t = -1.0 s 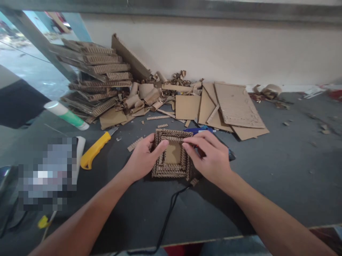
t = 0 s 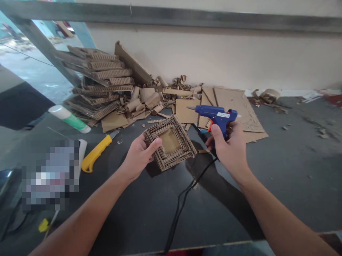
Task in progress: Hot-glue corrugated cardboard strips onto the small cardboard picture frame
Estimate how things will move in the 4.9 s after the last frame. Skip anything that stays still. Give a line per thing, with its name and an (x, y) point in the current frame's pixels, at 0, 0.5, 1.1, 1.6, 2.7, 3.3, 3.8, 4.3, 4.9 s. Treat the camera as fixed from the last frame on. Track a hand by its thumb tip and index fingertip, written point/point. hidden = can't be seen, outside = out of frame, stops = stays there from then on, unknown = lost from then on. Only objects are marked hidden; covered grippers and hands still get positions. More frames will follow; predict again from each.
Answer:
small corrugated cardboard picture frame: (170, 142) (168, 147) (170, 149) (169, 148) (165, 136) (165, 138) (168, 140) (170, 143) (171, 146)
blue hot glue gun: (218, 118) (190, 137) (190, 139) (189, 140) (195, 139) stops
left hand: (164, 138)/(161, 136) (169, 141)/(161, 142) (175, 146)/(166, 144) (175, 148)/(173, 145) (166, 140)/(157, 143) (167, 140)/(157, 145) (167, 142)/(159, 146) (168, 144)/(161, 148) (171, 147)/(165, 148)
right hand: (212, 125)/(221, 126) (182, 156)/(188, 144) (178, 154)/(186, 150) (179, 156)/(185, 150) (194, 148)/(200, 143) (198, 150)/(199, 148) (197, 148)/(200, 149) (197, 147)/(198, 143) (196, 148)/(196, 140)

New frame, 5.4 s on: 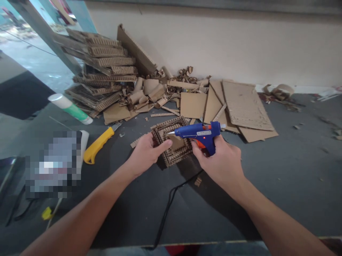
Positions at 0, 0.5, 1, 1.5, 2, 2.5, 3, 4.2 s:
small corrugated cardboard picture frame: (173, 142) (175, 144) (174, 145) (173, 145) (176, 151) (178, 155) (180, 156) (182, 150)
blue hot glue gun: (201, 134) (198, 134) (199, 134) (200, 133) (212, 125) (209, 131) (211, 129) (215, 129)
left hand: (176, 140)/(171, 139) (175, 140)/(171, 140) (175, 140)/(171, 137) (173, 139)/(169, 136) (178, 146)/(174, 138) (182, 156)/(179, 142) (182, 154)/(178, 141) (182, 153)/(177, 137)
right hand: (195, 142)/(203, 140) (199, 143)/(202, 138) (203, 143)/(204, 139) (203, 143)/(204, 139) (195, 138)/(208, 141) (192, 142)/(196, 140) (192, 141)/(200, 141) (194, 139)/(201, 139)

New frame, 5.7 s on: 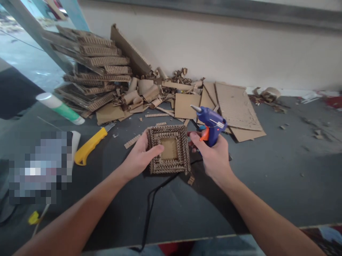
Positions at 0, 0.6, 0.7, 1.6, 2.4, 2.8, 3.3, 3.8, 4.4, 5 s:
small corrugated cardboard picture frame: (168, 149) (164, 151) (163, 152) (161, 157) (160, 158) (161, 158) (160, 157) (157, 159) (159, 168) (162, 151)
blue hot glue gun: (212, 122) (201, 128) (199, 130) (193, 133) (194, 133) (194, 132) (195, 132) (192, 133) (190, 134) (210, 127)
left hand: (165, 144)/(164, 130) (167, 144)/(153, 123) (165, 144)/(152, 122) (162, 147)/(167, 137) (164, 146)/(168, 148) (165, 146)/(168, 147) (162, 147)/(165, 134) (146, 131)/(146, 130) (155, 147)/(154, 147) (147, 134)/(145, 137)
right hand: (192, 133)/(196, 136) (183, 141)/(187, 140) (180, 143)/(185, 142) (175, 145)/(183, 144) stops

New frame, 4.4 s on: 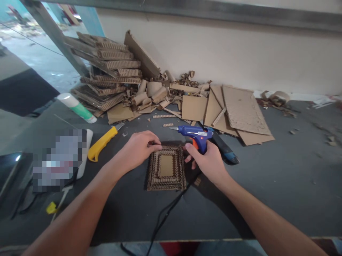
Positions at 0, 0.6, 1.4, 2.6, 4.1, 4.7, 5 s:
small corrugated cardboard picture frame: (166, 167) (169, 151) (172, 135) (180, 135) (174, 132) (173, 132) (174, 136)
blue hot glue gun: (197, 135) (218, 129) (207, 133) (204, 135) (219, 131) (204, 133) (199, 133)
left hand: (163, 146)/(161, 147) (156, 133)/(153, 137) (171, 148)/(162, 128) (173, 147)/(171, 140) (167, 131)/(165, 131) (169, 134)/(169, 131) (168, 131)/(168, 132)
right hand: (185, 144)/(190, 147) (200, 135)/(205, 142) (194, 140)/(198, 141) (195, 140)/(200, 146) (204, 136)/(207, 145) (192, 141)/(204, 145) (193, 142)/(205, 145)

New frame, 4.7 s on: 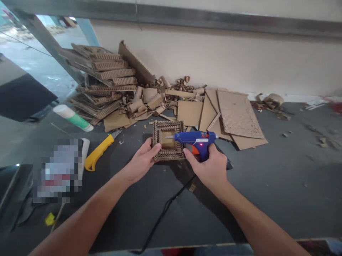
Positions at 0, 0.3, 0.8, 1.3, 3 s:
small corrugated cardboard picture frame: (168, 140) (169, 144) (168, 164) (166, 173) (167, 175)
blue hot glue gun: (198, 141) (193, 141) (193, 146) (192, 149) (189, 151)
left hand: (164, 143)/(165, 139) (163, 140)/(164, 139) (163, 145)/(168, 147) (163, 157)/(165, 160) (164, 158)/(167, 162)
right hand: (187, 149)/(198, 152) (187, 150)/(199, 153) (194, 152)/(200, 154) (188, 155)/(199, 150) (193, 155)/(195, 149)

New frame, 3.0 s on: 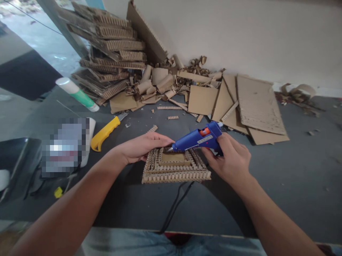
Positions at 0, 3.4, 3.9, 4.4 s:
blue hot glue gun: (201, 139) (209, 136) stops
right hand: (204, 144)/(208, 138) (217, 139)/(217, 136) (219, 139)/(218, 134) (216, 141)/(217, 135)

